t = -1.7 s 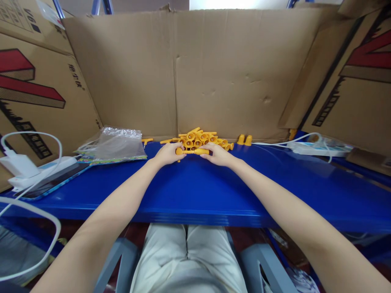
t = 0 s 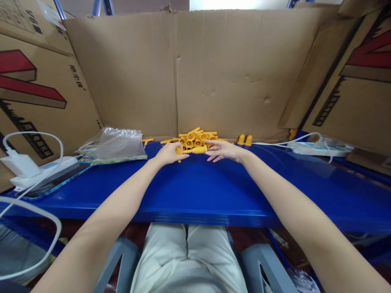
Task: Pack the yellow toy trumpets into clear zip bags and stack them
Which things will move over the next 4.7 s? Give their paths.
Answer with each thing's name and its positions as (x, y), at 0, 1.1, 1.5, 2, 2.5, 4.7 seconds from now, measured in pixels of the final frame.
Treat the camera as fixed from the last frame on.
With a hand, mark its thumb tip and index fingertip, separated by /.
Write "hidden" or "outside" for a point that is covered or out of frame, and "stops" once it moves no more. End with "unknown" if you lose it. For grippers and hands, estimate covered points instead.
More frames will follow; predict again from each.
yellow T-shaped trumpet stem: (182, 151) (208, 115) (198, 131) stops
yellow trumpet bell: (200, 150) (218, 114) (203, 135) hidden hidden hidden
left hand: (188, 156)/(181, 153) (156, 133)/(157, 132) (160, 136)/(160, 134) (162, 137)/(165, 136) (165, 138)/(167, 136) (160, 137)/(161, 130)
right hand: (205, 154)/(203, 142) (219, 111)/(220, 108) (201, 134)/(200, 136) (232, 109)/(231, 112) (237, 142)/(240, 134) (238, 152)/(242, 152)

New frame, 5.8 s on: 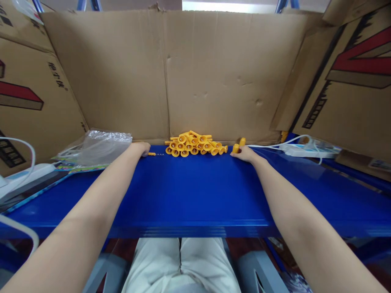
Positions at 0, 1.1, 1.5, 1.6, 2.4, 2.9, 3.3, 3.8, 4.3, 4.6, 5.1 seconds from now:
yellow T-shaped trumpet stem: (150, 154) (170, 152) (172, 154) (172, 154) (172, 156) (173, 156) (173, 156) (173, 155) (173, 155) (181, 125) (193, 125)
yellow trumpet bell: (236, 149) (200, 144) (193, 150) (193, 150) (192, 155) (192, 155) (192, 154) (191, 155) (192, 154) (198, 127) (197, 134)
left hand: (143, 157)/(148, 156) (173, 155)/(173, 151) (174, 158)/(174, 155) (174, 158)/(174, 155) (173, 160)/(173, 158) (173, 160)/(173, 158) (173, 160)/(173, 157) (180, 160)/(173, 157) (180, 160)/(174, 154) (178, 155)/(172, 129) (177, 159)/(179, 139)
right hand: (230, 154)/(233, 152) (202, 150)/(200, 141) (193, 156)/(191, 145) (194, 157)/(192, 145) (193, 150)/(196, 159) (195, 144)/(197, 162) (196, 142)/(198, 162) (196, 141)/(198, 163) (195, 144)/(196, 159) (200, 121)/(199, 124) (194, 138)/(198, 132)

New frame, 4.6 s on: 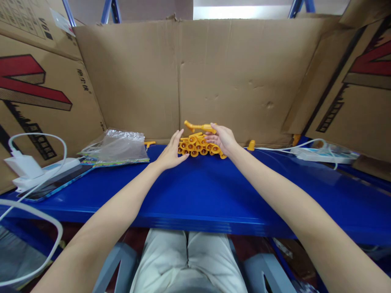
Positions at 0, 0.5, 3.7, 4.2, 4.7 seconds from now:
yellow T-shaped trumpet stem: (193, 126) (203, 127) (203, 134) stops
yellow trumpet bell: (209, 128) (206, 135) (218, 135) stops
yellow T-shaped trumpet stem: (149, 144) (149, 144) (150, 143) (163, 146) (179, 151)
yellow trumpet bell: (252, 145) (252, 145) (238, 131) (227, 136) (229, 142)
stack of clear zip bags: (120, 148) (120, 148) (120, 148) (130, 151) (135, 155)
left hand: (189, 155)/(184, 130) (187, 158)/(189, 139) (150, 152)/(153, 149) (174, 153)/(175, 154) (178, 155)/(183, 150)
right hand: (210, 123)/(210, 126) (203, 139)/(208, 133) (234, 138)/(236, 135) (225, 142)/(225, 137) (226, 146)/(224, 141)

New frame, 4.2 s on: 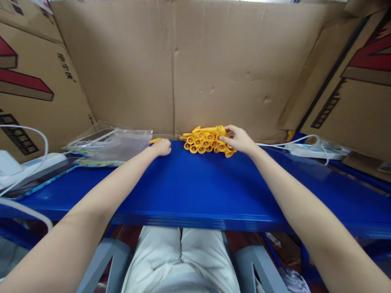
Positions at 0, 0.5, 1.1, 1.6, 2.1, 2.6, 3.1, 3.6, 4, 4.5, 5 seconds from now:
yellow T-shaped trumpet stem: (156, 141) (173, 146) (173, 136) (176, 150) (177, 153) (179, 153) stops
yellow trumpet bell: (222, 131) (224, 138) (219, 139) (205, 151) (205, 152) (199, 152) stops
left hand: (168, 148)/(169, 150) (172, 150)/(178, 146) (169, 138)/(172, 135) (175, 153)/(176, 153) (176, 156)/(176, 156) (180, 155)/(181, 156) (179, 155)/(180, 154) (181, 155)/(180, 154) (184, 155)/(180, 154) stops
right hand: (220, 138)/(220, 132) (221, 142)/(219, 136) (217, 144)/(215, 137) (206, 155)/(202, 149) (206, 156)/(203, 150) (203, 158)/(202, 146) (203, 144)/(205, 158) (202, 156)/(201, 150) (202, 154)/(201, 154) (201, 150)/(205, 157) (203, 145)/(205, 157)

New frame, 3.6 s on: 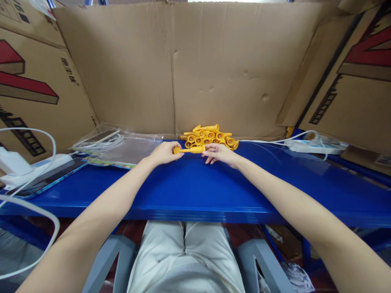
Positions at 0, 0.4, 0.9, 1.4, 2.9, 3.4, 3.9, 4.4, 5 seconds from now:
yellow T-shaped trumpet stem: (180, 151) (181, 150) (182, 150) (182, 150) (190, 129) (197, 128) hidden hidden hidden
yellow trumpet bell: (198, 150) (198, 150) (199, 150) (200, 150) (203, 127) (209, 127) hidden hidden hidden
pile of yellow toy trumpets: (210, 139) (210, 139) (210, 139) (210, 139) (210, 139) (206, 140) (218, 140) (226, 141) (230, 140)
left hand: (183, 154)/(181, 152) (186, 153)/(181, 152) (186, 153)/(182, 152) (186, 153)/(183, 151) (183, 145)/(182, 141) (188, 130)/(189, 132) (204, 134)/(207, 136) unknown
right hand: (203, 153)/(202, 148) (202, 152)/(202, 152) (202, 148)/(205, 155) (204, 143)/(206, 154) (207, 131)/(208, 125) (213, 128)/(215, 122) (221, 133)/(221, 128) (227, 129)/(230, 126) (212, 131)/(210, 129)

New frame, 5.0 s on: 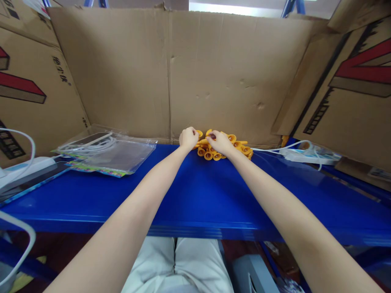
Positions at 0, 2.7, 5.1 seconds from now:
yellow toy trumpet: (206, 135) (198, 141) hidden
clear zip bag: hidden (159, 155) (169, 152)
left hand: (196, 132)/(197, 134) (168, 160)/(176, 155) (157, 147)/(157, 140)
right hand: (208, 137)/(206, 136) (201, 148)/(199, 138) unknown

